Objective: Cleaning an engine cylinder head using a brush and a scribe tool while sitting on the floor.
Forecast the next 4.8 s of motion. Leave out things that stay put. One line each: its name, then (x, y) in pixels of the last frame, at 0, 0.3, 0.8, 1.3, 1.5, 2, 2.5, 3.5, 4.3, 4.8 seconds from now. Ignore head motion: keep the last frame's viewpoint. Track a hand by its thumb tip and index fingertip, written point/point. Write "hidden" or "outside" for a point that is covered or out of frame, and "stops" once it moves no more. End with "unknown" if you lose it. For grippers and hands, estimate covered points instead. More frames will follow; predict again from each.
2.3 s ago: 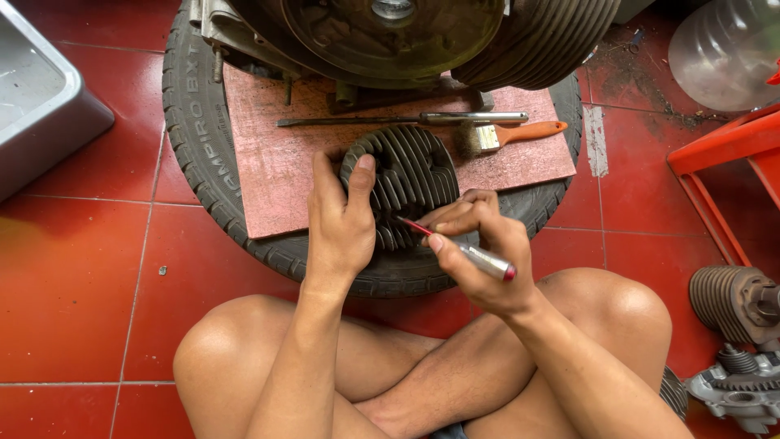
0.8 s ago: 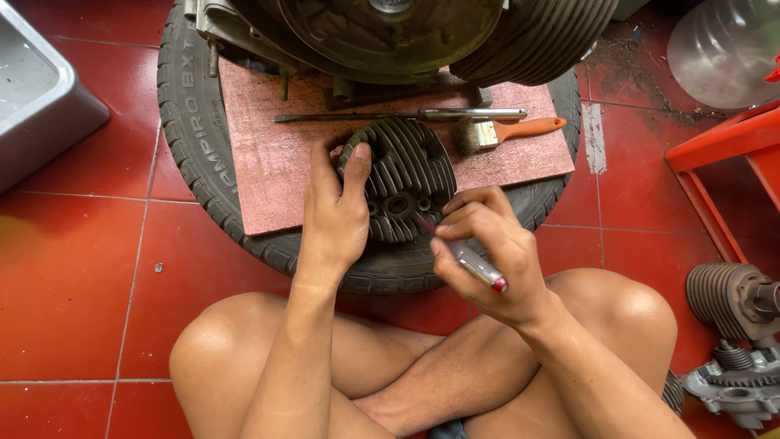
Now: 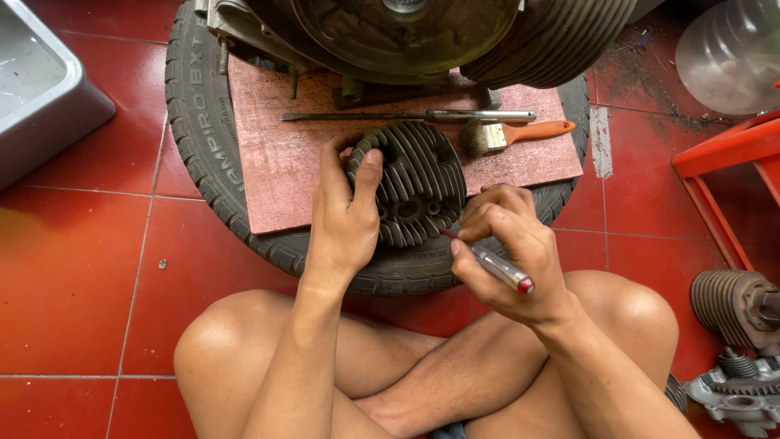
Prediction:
dark finned cylinder head: (407, 183) (411, 187) (412, 187) (413, 189) (415, 191) (416, 199) (421, 205) (445, 228) (444, 227) (453, 232)
red-shafted scribe tool with clear handle: (485, 257) (481, 251) (488, 248) (500, 258) (529, 250) (520, 276) (559, 261) (544, 256) (533, 258) (558, 271)
left hand: (374, 148)/(364, 131) (378, 155)/(369, 135) (378, 152)/(369, 135) (384, 170)/(372, 136) (384, 179)/(373, 139) (388, 195)/(373, 145) (398, 217)/(381, 157) (428, 255)/(416, 190) (427, 255)/(411, 189) (441, 260)/(444, 190)
right hand: (453, 239)/(466, 243) (456, 232)/(464, 235) (453, 239)/(458, 230) (472, 244)/(472, 239) (503, 233)/(503, 231) (491, 261)/(486, 258) (533, 243)/(524, 239) (519, 235)/(533, 235) (506, 245)/(517, 237) (546, 248)/(555, 255)

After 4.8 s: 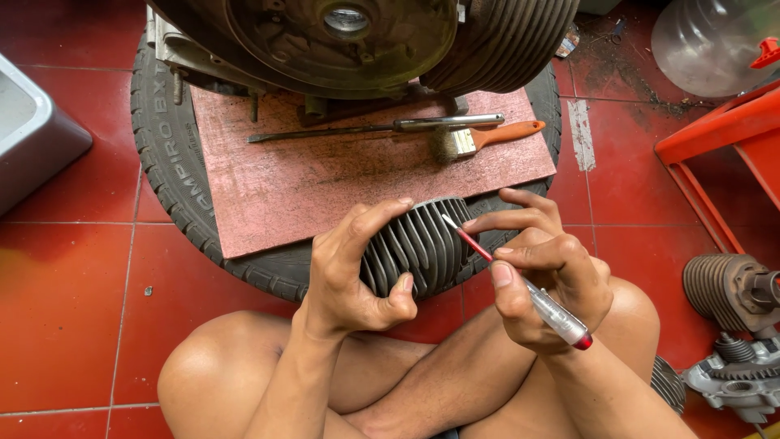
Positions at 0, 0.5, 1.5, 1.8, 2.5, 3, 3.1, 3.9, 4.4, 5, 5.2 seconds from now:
dark finned cylinder head: (414, 246) (420, 249) (397, 233) (387, 226) (375, 207) (377, 201) (376, 202) (351, 186) (363, 190) (316, 167) (314, 167)
red-shafted scribe tool with clear handle: (517, 282) (507, 288) (444, 265) (436, 268) (507, 295) (506, 258) (504, 255) (458, 274) (447, 268) (443, 263) (427, 279)
left hand: (405, 275)/(402, 206) (414, 279)/(412, 212) (381, 252)/(368, 181) (367, 236)/(357, 169) (339, 197)/(329, 155) (397, 220)/(369, 166) (409, 226)/(376, 163) (378, 227)/(325, 139) (408, 228)/(354, 147) (314, 187)/(281, 120) (308, 188)/(276, 123)
right hand: (504, 258)/(512, 266) (484, 263)/(490, 261) (423, 257)/(422, 246) (408, 255)/(410, 247) (471, 260)/(472, 290) (477, 227)/(477, 250) (477, 227)/(480, 247) (430, 260)/(435, 256) (420, 244)/(424, 246) (416, 258)/(418, 233) (403, 274)/(401, 253)

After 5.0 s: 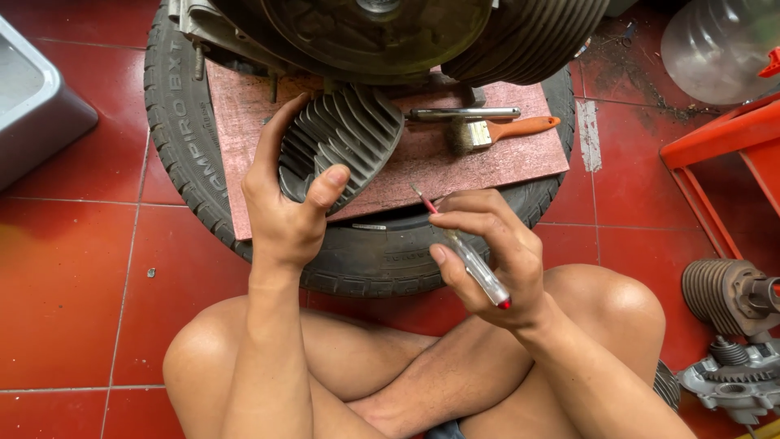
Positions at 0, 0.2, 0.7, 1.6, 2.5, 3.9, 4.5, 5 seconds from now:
dark finned cylinder head: (340, 149) (338, 149) (373, 169) (383, 176) (381, 181) (383, 191) (401, 188) (402, 193)
red-shafted scribe tool with clear handle: (463, 250) (447, 265) (488, 252) (479, 253) (480, 243) (496, 219) (485, 273) (445, 264)
left hand: (340, 168)/(305, 100) (334, 169)/(300, 103) (402, 205)/(351, 118) (418, 216)/(374, 132) (408, 230)/(372, 138) (423, 256)/(381, 146) (437, 215)/(421, 158) (436, 209)/(418, 157)
right hand: (435, 245)/(439, 220) (423, 259)/(423, 238) (459, 231)/(466, 229) (453, 231)/(464, 231) (452, 224)/(461, 221) (480, 219)/(472, 192) (471, 278)/(479, 259) (438, 264)/(437, 246)

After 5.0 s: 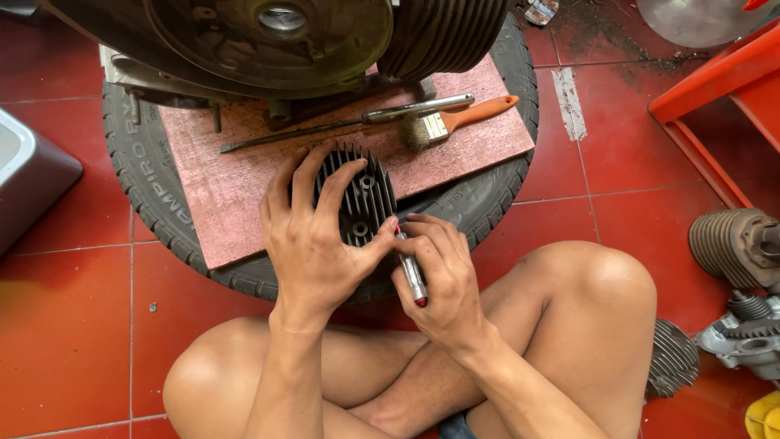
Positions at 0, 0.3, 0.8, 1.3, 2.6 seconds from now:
dark finned cylinder head: (351, 201) (349, 204) (345, 203) (334, 195) (329, 198)
red-shafted scribe tool with clear handle: (409, 265) (415, 266) (462, 275) (445, 281) (404, 290)
left hand: (390, 211)/(359, 164) (387, 214)/(358, 165) (383, 217)/(356, 165) (381, 229)/(295, 168) (320, 190)/(293, 184)
right hand: (404, 264)/(398, 248) (409, 266)/(400, 252) (441, 273)/(447, 261) (419, 276)/(423, 270) (385, 284)/(385, 276)

